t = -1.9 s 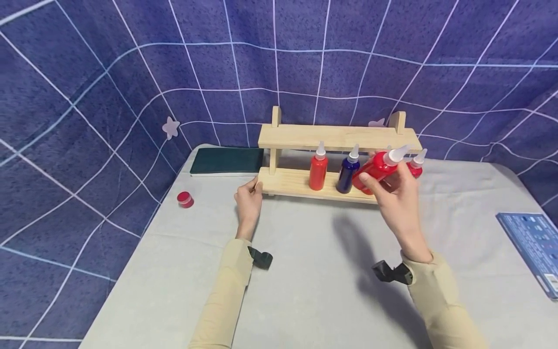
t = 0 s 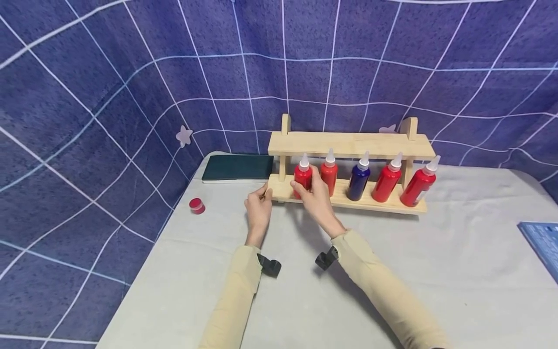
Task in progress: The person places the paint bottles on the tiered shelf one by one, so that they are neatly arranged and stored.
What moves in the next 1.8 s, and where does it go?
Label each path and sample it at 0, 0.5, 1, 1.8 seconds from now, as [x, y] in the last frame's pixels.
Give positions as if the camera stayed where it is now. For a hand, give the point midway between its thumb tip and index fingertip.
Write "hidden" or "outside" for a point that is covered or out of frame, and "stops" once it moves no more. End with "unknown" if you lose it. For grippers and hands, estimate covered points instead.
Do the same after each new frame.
right hand: [291, 174] [289, 172] [287, 173] [287, 163]

